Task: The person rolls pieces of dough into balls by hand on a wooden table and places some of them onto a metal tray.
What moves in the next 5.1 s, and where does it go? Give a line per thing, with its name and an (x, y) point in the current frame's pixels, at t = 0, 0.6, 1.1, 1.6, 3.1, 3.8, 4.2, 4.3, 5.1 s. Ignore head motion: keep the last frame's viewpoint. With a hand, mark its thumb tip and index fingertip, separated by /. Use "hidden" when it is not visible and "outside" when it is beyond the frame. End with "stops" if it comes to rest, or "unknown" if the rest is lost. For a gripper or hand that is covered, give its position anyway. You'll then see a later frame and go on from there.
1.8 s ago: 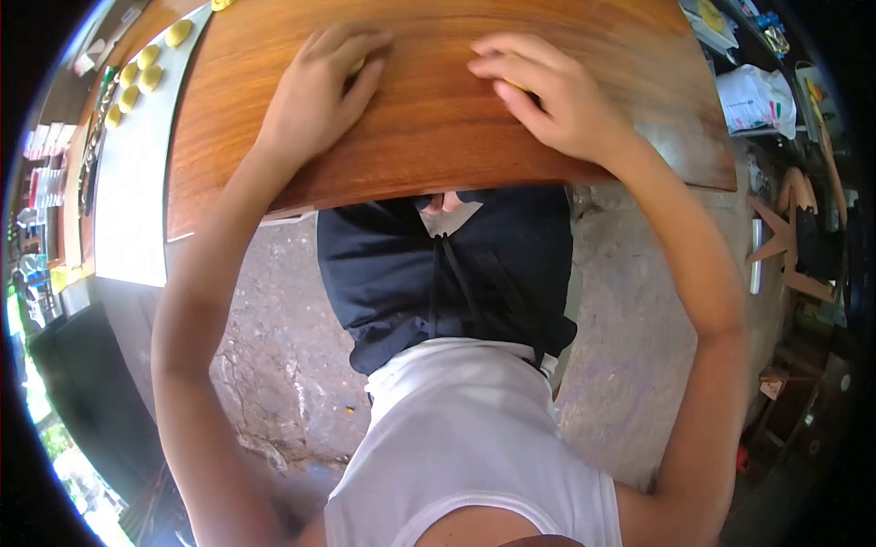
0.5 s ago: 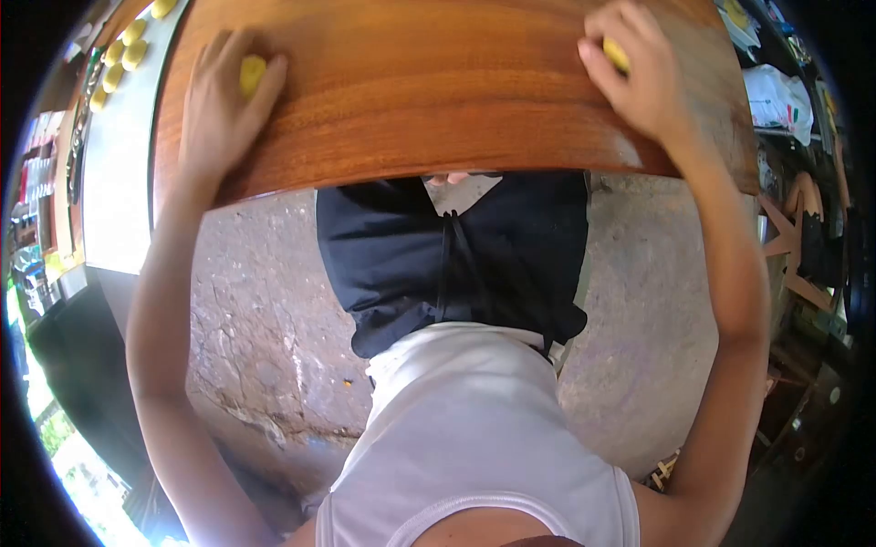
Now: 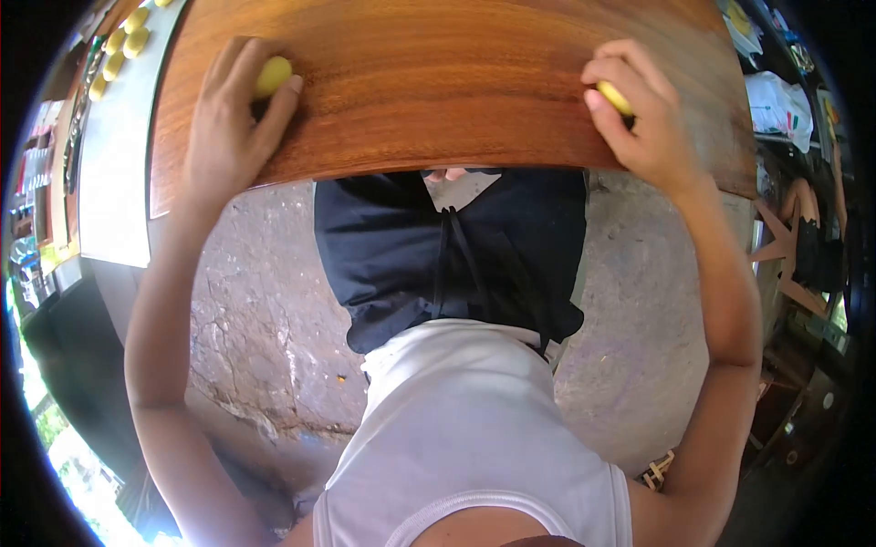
yellow dough ball: (274, 75) (293, 51) (303, 61) hidden (315, 6) outside (310, 31) (303, 6) outside
yellow dough ball: (616, 97) (619, 66) (599, 67) (564, 41) (607, 14) outside (611, 51) (614, 26) (594, 4)
left hand: (297, 66)/(289, 44) (321, 37)/(315, 17) (320, 51)/(320, 27) (364, 12)/outside outside outside (329, 33)/outside (323, 8)/outside outside
right hand: (590, 80)/(586, 65) (588, 55)/(597, 45) (576, 57)/(588, 46) (535, 44)/(543, 36) (602, 2)/outside outside (612, 60)/(592, 26) (607, 25)/outside outside

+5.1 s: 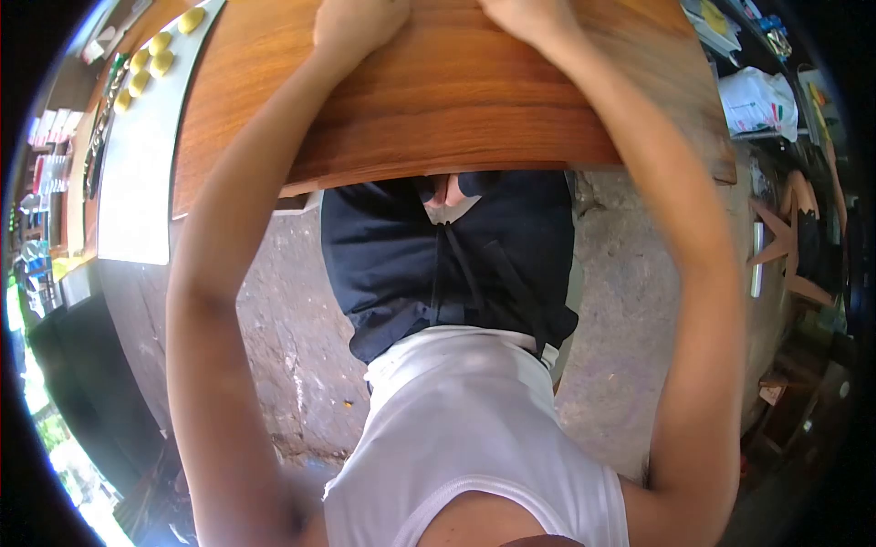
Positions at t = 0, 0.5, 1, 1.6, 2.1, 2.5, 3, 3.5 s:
yellow dough ball: (327, 28) (338, 20) (310, 54) (313, 55) (318, 93) hidden hidden hidden
yellow dough ball: (551, 21) (539, 11) (556, 44) (553, 46) (562, 67) (513, 48) (505, 54) hidden
left hand: outside (352, 8)/outside (320, 50)/(318, 22) (327, 48)/(321, 24) (322, 89)/(328, 59) (383, 32)/(391, 9) (386, 44)/(392, 18) (385, 35)/(385, 15)
right hand: outside (520, 4)/outside (536, 36)/(548, 27) (550, 47)/(542, 20) (554, 71)/(556, 39) (490, 47)/(480, 18) (481, 59)/(475, 31) (483, 28)/(487, 14)

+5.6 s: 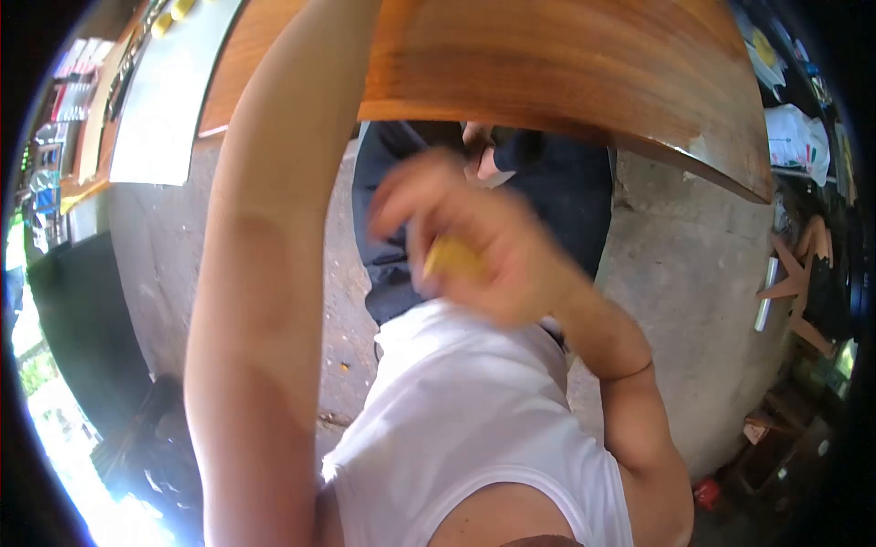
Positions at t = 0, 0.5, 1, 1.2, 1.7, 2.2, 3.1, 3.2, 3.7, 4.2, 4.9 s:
yellow dough ball: hidden hidden hidden hidden (419, 27) hidden hidden hidden outside hidden hidden
yellow dough ball: hidden hidden hidden (622, 42) (613, 66) (619, 56) (599, 26) (597, 23) hidden hidden (601, 37)

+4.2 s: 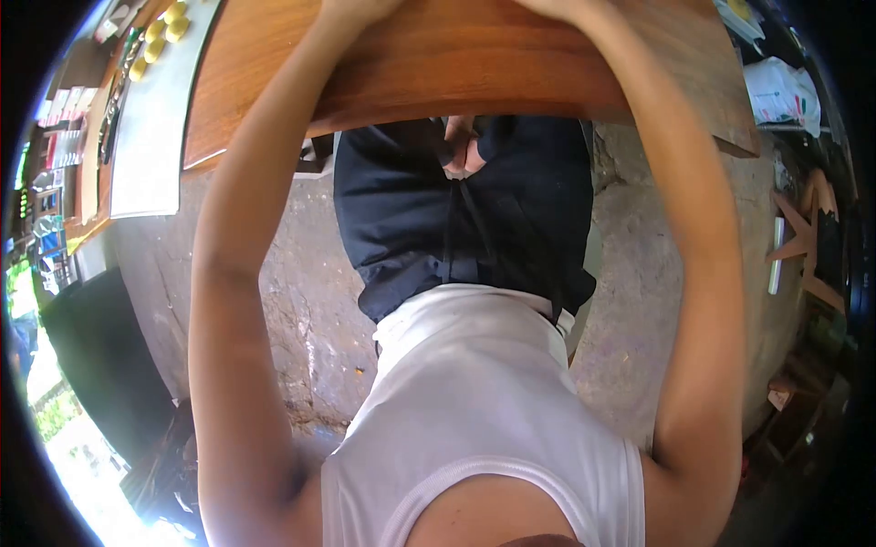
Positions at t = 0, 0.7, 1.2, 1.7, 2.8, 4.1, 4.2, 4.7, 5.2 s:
yellow dough ball: hidden hidden hidden (327, 20) (328, 31) (325, 21) outside (320, 22) (334, 35)
yellow dough ball: hidden (540, 10) (568, 8) (594, 7) (601, 33) (599, 5) outside (567, 9) (575, 28)
left hand: outside outside outside (341, 9)/outside (348, 26)/(335, 10) (352, 10)/(336, 5) outside (348, 13)/(337, 7) (344, 75)/(365, 30)
right hand: outside (518, 2)/outside outside outside (580, 34)/(584, 14) (573, 3)/outside outside (545, 10)/outside (565, 45)/(562, 13)

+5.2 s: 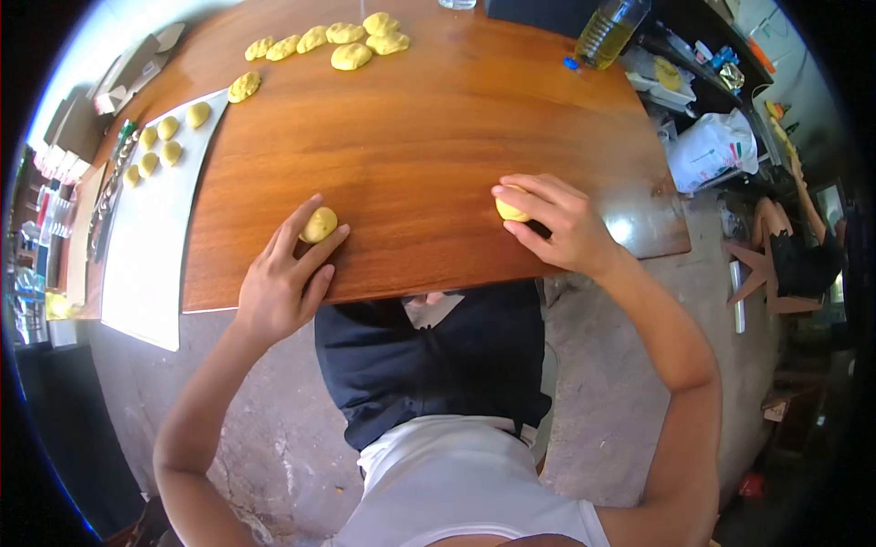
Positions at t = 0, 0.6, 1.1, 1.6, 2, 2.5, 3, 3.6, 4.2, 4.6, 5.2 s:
yellow dough ball: (318, 224) (341, 236) (346, 221) (332, 186) (323, 162) (299, 208) (290, 218) (300, 237) (299, 227) (322, 224) (309, 239)
yellow dough ball: (515, 206) (511, 206) (489, 207) (491, 168) (492, 142) (508, 166) (504, 189) (504, 205) (513, 216) (479, 198) (479, 208)
left hand: (328, 262)/(343, 222) (343, 239)/(359, 206) (357, 217)/(361, 194) (364, 208)/(376, 174) (341, 155)/(348, 133) (316, 203)/(319, 172) (293, 221)/(296, 191) (304, 244)/(311, 207) (316, 243)/(324, 215) (337, 220)/(326, 210) (323, 233)/(313, 216)
right hand: (507, 223)/(504, 193) (499, 227)/(500, 205) (482, 214)/(472, 190) (449, 211)/(433, 185) (469, 153)/(470, 128) (484, 173)/(484, 135) (494, 202)/(482, 168) (493, 225)/(485, 184) (494, 227)/(493, 197) (467, 234)/(478, 221) (460, 245)/(471, 228)

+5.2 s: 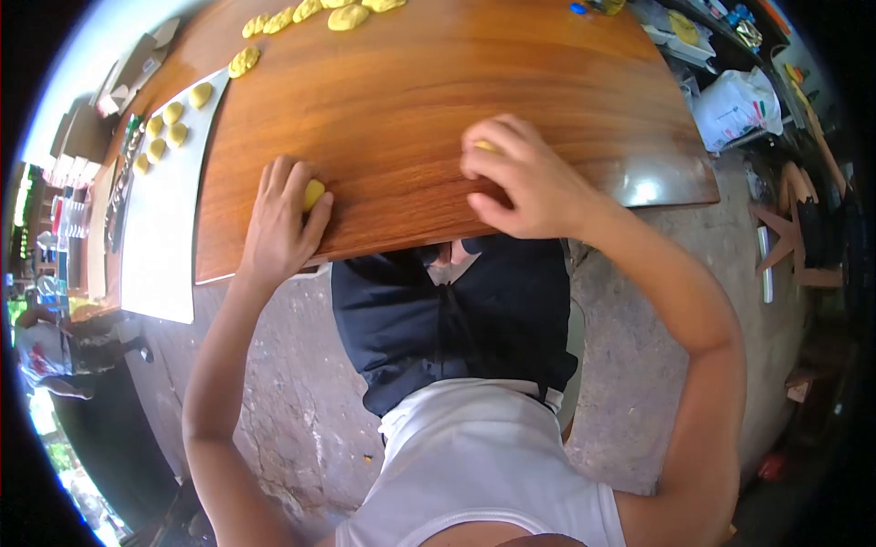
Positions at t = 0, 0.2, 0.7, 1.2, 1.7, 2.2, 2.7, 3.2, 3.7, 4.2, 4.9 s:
yellow dough ball: (312, 194) (294, 179) (292, 198) (313, 195) (340, 162) (357, 148) hidden hidden hidden hidden hidden
yellow dough ball: (487, 148) (518, 118) (522, 158) (503, 180) (484, 154) (466, 132) (450, 111) (449, 89) (463, 85) (476, 89) (423, 113)
left hand: (327, 186)/(315, 171) (313, 167)/(298, 159) (312, 187)/(297, 177) (331, 193)/(319, 179) (357, 162)/(346, 143) (375, 142)/(366, 122) (373, 128)/(362, 111) (364, 110)/(356, 100) (345, 118)/(333, 104) (312, 125)/(299, 120) (340, 133)/(327, 120)
right hand: (470, 188)/(480, 169) (495, 129)/(501, 109) (494, 169)/(513, 146) (480, 197)/(487, 171) (425, 169)/(435, 145) (427, 144)/(438, 124) (427, 126)/(440, 103) (426, 102)/(435, 83) (438, 96)/(444, 82) (450, 99)/(458, 82) (399, 116)/(405, 104)

